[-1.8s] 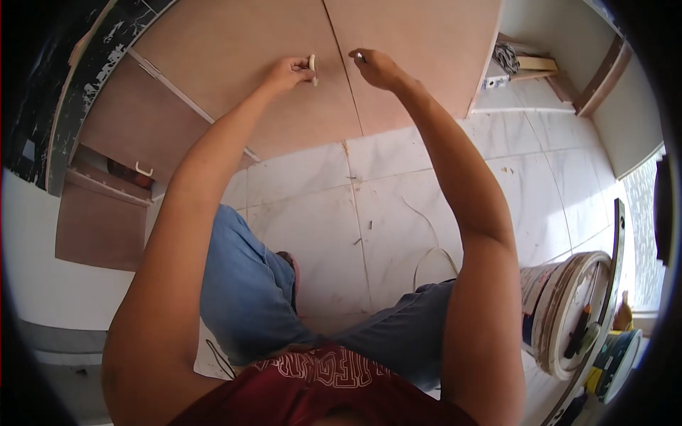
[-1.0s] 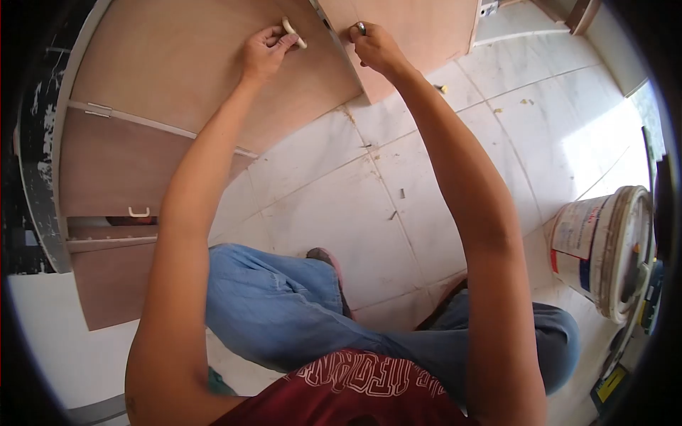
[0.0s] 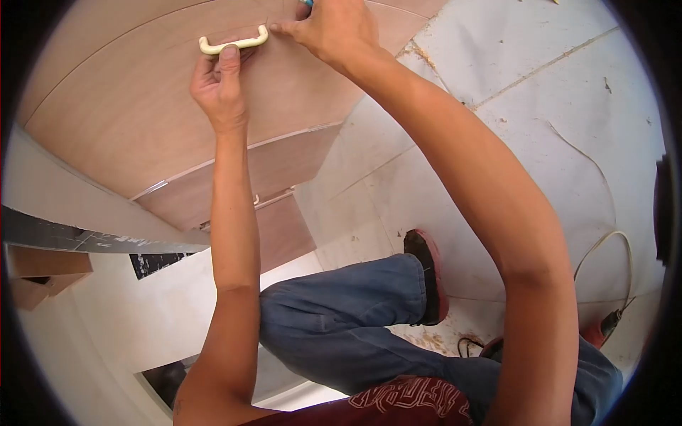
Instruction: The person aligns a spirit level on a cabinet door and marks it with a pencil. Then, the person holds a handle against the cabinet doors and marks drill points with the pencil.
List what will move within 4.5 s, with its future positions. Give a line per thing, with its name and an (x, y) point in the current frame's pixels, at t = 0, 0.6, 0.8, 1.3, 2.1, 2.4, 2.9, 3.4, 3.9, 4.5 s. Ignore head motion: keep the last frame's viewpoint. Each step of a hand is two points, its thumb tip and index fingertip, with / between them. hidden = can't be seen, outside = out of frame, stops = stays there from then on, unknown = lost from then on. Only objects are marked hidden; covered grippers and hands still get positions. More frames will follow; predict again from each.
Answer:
cream plastic cabinet handle: (234, 45) (234, 43) (233, 43) (234, 45) (223, 45) (227, 41) (227, 39) (214, 45) (205, 56) (209, 50)
blue pencil: (308, 3) (301, 8) (301, 9) (323, 29) (305, 6) (303, 4) (320, 24) (126, 87) (134, 72) (138, 51)
left hand: (227, 47)/(232, 39) (228, 45)/(232, 36) (226, 45)/(231, 37) (227, 47)/(233, 40) (227, 46)/(239, 37) (231, 45)/(239, 36) (231, 42)/(236, 42) (229, 49)/(235, 53) (218, 59)/(224, 63) (224, 52)/(228, 56)
right hand: (287, 24)/(305, 9) (278, 22)/(303, 7) (278, 21)/(302, 6) (279, 28)/(306, 8) (267, 32)/(305, 19) (264, 31)/(302, 19) outside/(303, 18) (127, 111)/(146, 88) (136, 88)/(145, 71) (138, 70)/(150, 48)

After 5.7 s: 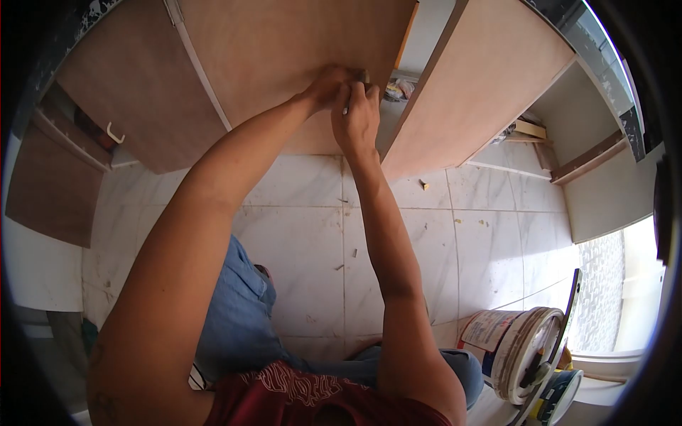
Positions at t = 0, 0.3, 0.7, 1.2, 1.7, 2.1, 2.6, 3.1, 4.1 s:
blue pencil: (347, 101) (345, 101) (344, 101) (344, 99) (357, 112) (389, 97) (374, 101) stops
right hand: (344, 88)/(348, 88) (343, 86)/(348, 87) (343, 86)/(348, 87) (342, 86)/(347, 86) (350, 98)/(356, 88) (371, 124)/(375, 100) (376, 117)/(376, 95) (372, 112)/(372, 91) (373, 112)/(375, 95)

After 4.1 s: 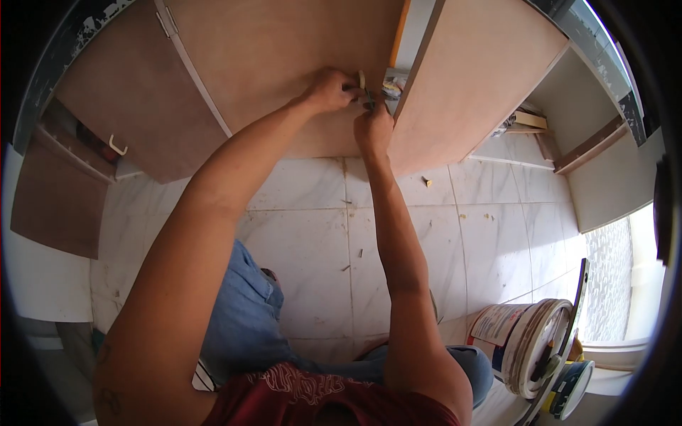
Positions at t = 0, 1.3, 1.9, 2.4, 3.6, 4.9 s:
blue pencil: (370, 102) (352, 107) (352, 103) (352, 105) (358, 119) (355, 120)
right hand: (370, 111)/(371, 95) (328, 124)/(334, 121) (330, 120)/(335, 115) (330, 124)/(337, 118) (354, 129)/(359, 118) (354, 128)/(357, 118)

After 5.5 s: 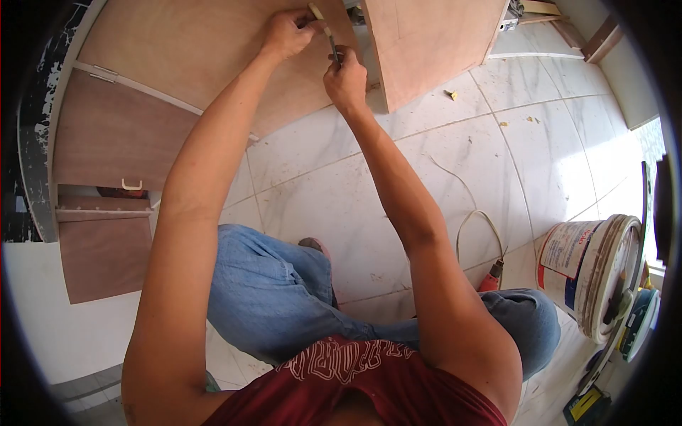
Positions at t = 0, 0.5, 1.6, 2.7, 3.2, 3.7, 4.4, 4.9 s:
cream plastic cabinet handle: (319, 17) (318, 17) (319, 16) (317, 16) (318, 16) (304, 34) (370, 2) (381, 9)
blue pencil: (335, 53) (322, 49) (352, 63) (353, 7) (355, 7) outside (410, 5) (403, 11)
plywood cabinet door: (434, 32) (434, 32) (434, 32) (434, 32) (434, 32) (433, 5) (437, 39) (437, 39)
left hand: (327, 23)/(320, 23) (323, 25)/(317, 24) (325, 22)/(320, 21) (326, 23)/(319, 24) (324, 22)/(319, 24) (311, 28)/(303, 36) (370, 8)/(361, 12) (379, 2)/(369, 7)
right hand: (337, 61)/(336, 50) (317, 62)/(325, 50) (346, 61)/(339, 62) (338, 13)/(340, 16) (341, 12)/(341, 14) (376, 2)/(366, 8) (397, 17)/(389, 14) (384, 15)/(382, 8)

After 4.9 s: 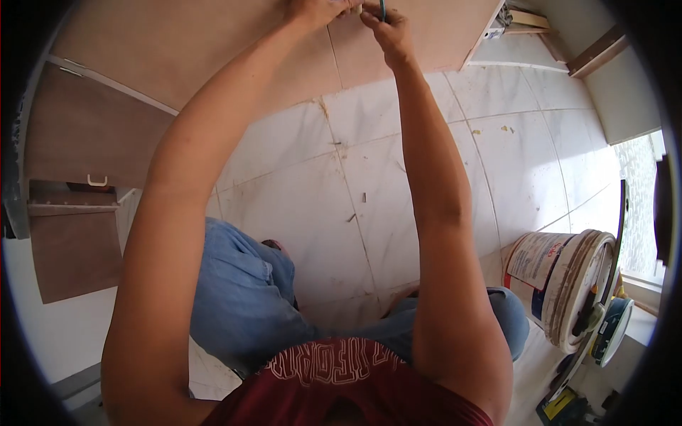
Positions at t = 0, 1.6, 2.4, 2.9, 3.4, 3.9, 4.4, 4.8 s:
blue pencil: (383, 11) hidden hidden hidden hidden (382, 29) stops

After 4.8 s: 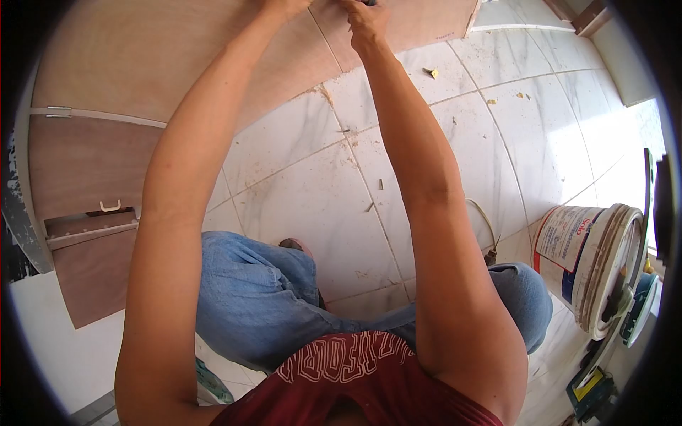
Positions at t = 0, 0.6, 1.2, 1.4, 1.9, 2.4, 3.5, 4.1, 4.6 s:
blue pencil: (370, 2) outside outside outside (406, 0) outside outside outside outside
right hand: outside/(340, 0) outside/(347, 1) outside/(347, 2) outside/(348, 1) outside outside outside outside outside

